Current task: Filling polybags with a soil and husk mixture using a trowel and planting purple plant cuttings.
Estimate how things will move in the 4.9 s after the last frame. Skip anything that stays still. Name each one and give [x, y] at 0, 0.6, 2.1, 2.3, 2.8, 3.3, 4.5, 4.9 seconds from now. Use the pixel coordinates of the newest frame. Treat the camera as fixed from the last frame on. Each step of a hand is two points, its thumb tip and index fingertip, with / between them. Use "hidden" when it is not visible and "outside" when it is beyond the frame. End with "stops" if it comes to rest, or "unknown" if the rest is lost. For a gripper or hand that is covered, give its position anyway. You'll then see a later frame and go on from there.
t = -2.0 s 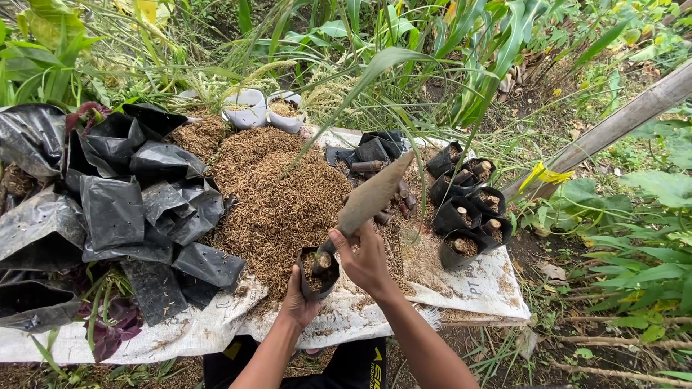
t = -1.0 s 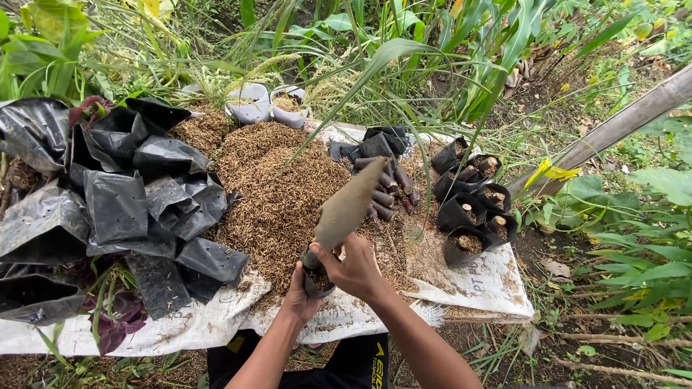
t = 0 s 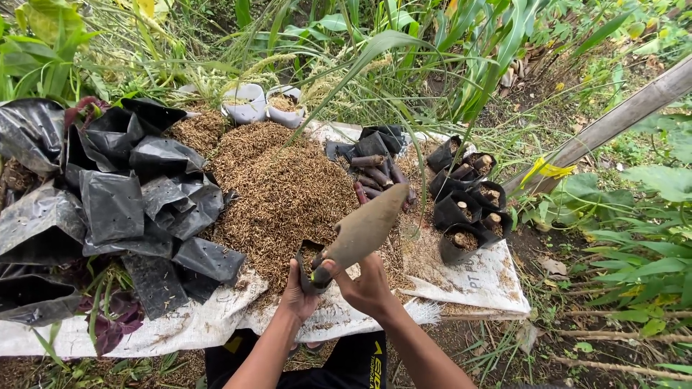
garden trowel with black and green handle: [355, 240] [365, 234] [344, 204] stops
filled black polybag with cutting: [313, 269] [315, 268] [320, 269] [326, 272] [353, 285] [456, 294] [484, 254] [482, 254]
left hand: [293, 260]/[327, 256] [294, 263]/[321, 256] [298, 263]/[323, 257] [305, 267]/[329, 260] [323, 264]/[356, 267] [325, 264]/[366, 275] [330, 269]/[363, 277] [368, 280]/[378, 278]
right hand: [323, 267]/[324, 259] [336, 258]/[337, 252] [342, 266]/[343, 251] [348, 264]/[347, 265] [342, 320]/[360, 247] [436, 302]/[455, 279] [472, 268]/[489, 246] [469, 266]/[483, 256]

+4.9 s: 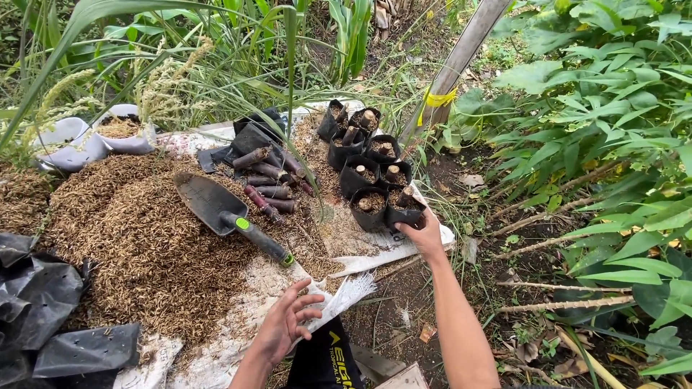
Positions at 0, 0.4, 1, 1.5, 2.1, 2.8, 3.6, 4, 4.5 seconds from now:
left hand: [294, 287]/[309, 277] [358, 259]/[337, 229] [371, 232]/[352, 209] [376, 231]/[357, 210] [368, 232]/[352, 212] [373, 234]/[344, 203] [368, 239]/[345, 209] [369, 241]/[345, 208] [364, 233]/[350, 209]
right hand: [396, 227]/[407, 211] [393, 230]/[407, 209] [390, 235]/[401, 215] [387, 235]/[401, 220] [384, 227]/[398, 212] stops

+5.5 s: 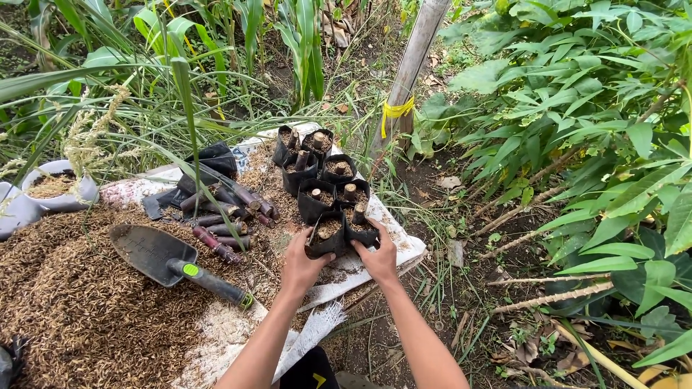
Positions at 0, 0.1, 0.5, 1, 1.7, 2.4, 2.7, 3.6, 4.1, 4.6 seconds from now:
left hand: [334, 257]/[313, 230] [334, 256]/[312, 229] [336, 259]/[308, 223] [336, 260]/[302, 221] [329, 268]/[294, 232] outside/[232, 381] outside unknown
right hand: [351, 244]/[366, 220] [351, 244]/[366, 220] [348, 249]/[370, 218] [350, 250]/[373, 220] [371, 250]/[392, 228] [286, 334]/[283, 311] [241, 352]/[232, 329] [119, 373]/[123, 348] outside/[109, 385] [133, 366]/[120, 337]

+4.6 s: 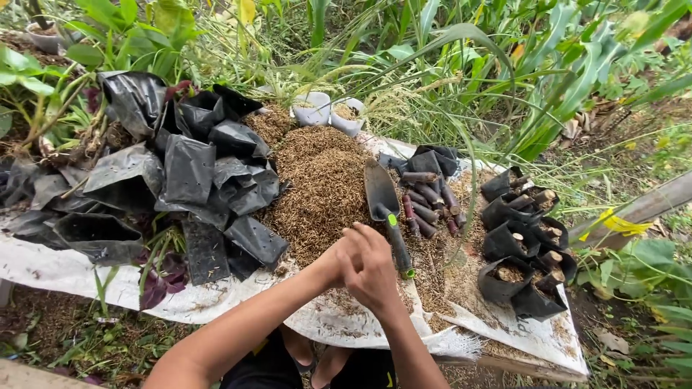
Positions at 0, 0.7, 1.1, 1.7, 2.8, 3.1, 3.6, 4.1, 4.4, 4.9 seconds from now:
empty black polybag: [232, 174] [232, 174] [232, 174] [328, 206] [355, 249] [354, 251] [350, 248] [354, 258] [359, 263] [361, 263]
left hand: [353, 264]/[356, 255] [367, 254]/[362, 246] [349, 286]/[351, 276] [344, 287]/[346, 272] [338, 253]/[334, 242] [337, 253]/[334, 242] [338, 256]/[335, 243] [344, 261]/[344, 250] [349, 268]/[351, 253] [342, 257]/[351, 250]
right hand: [339, 256]/[342, 232] [306, 246]/[313, 245] [246, 193]/[264, 180] [363, 213]/[360, 211] [383, 264]/[376, 261] [379, 261]/[377, 256] [370, 264]/[367, 262] [371, 280]/[368, 280] [375, 284]/[379, 284] [349, 275]/[359, 273]

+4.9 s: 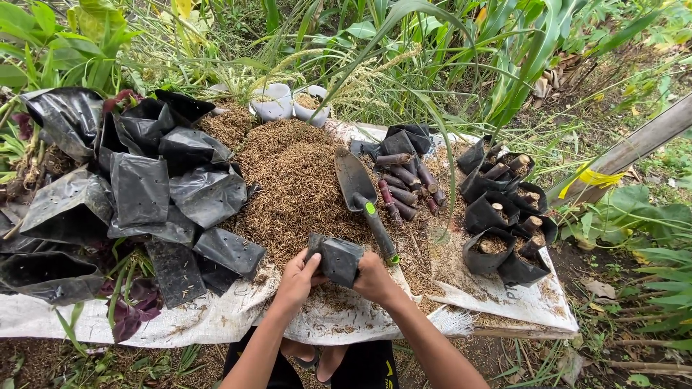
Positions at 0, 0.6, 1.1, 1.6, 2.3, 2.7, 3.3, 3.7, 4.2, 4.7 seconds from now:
garden trowel with black and green handle: [365, 203] [365, 203] [365, 203] [365, 203] [365, 203] [365, 203] [367, 203] [378, 216] [385, 299] [362, 265]
empty black polybag: [335, 258] [343, 263] [342, 261] [342, 261] [341, 265] [337, 270] [308, 265] [301, 269] [295, 274] [293, 276]
left hand: [317, 254]/[326, 246] [315, 251]/[334, 259] [303, 244]/[329, 252] [315, 251]/[333, 260] [314, 251]/[330, 259] [317, 255]/[329, 256] [288, 249]/[299, 259] [283, 258]/[292, 265] stops
right hand: [325, 272]/[335, 269] [320, 272]/[327, 270] [323, 267]/[328, 266] [321, 270]/[323, 270] [325, 271]/[325, 273] [337, 275]/[335, 276] [375, 243]/[384, 223] [402, 256]/[400, 233] [424, 322]/[413, 304] [391, 296]/[385, 272]

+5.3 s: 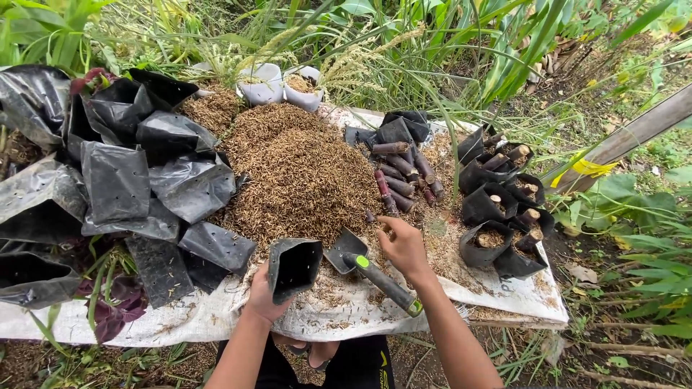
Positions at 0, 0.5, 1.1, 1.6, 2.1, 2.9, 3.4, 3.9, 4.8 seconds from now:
garden trowel with black and green handle: [355, 257] [355, 257] [355, 257] [363, 252] [357, 251] [392, 256] [376, 247] [419, 250] [378, 243]
empty black polybag: [294, 267] [295, 270] [294, 270] [294, 270] [292, 270] [290, 269] [290, 268] [308, 248] [322, 242]
purple plant cutting: [369, 216] [396, 210] [423, 213] stops
left hand: [277, 258]/[290, 257] [275, 258]/[286, 259] [275, 258]/[286, 261] [277, 262]/[291, 261] [277, 261]/[289, 259] [278, 259]/[289, 257] [279, 258]/[291, 253] [285, 244]/[301, 237] [293, 239]/[304, 231]
right hand: [376, 234]/[375, 220] [407, 220]/[405, 214] [416, 232]/[418, 228] [407, 288]/[410, 273] [365, 260]/[373, 243] [397, 267]/[405, 251] [381, 257]/[388, 241] [430, 262]/[431, 241] [381, 250]/[384, 230]

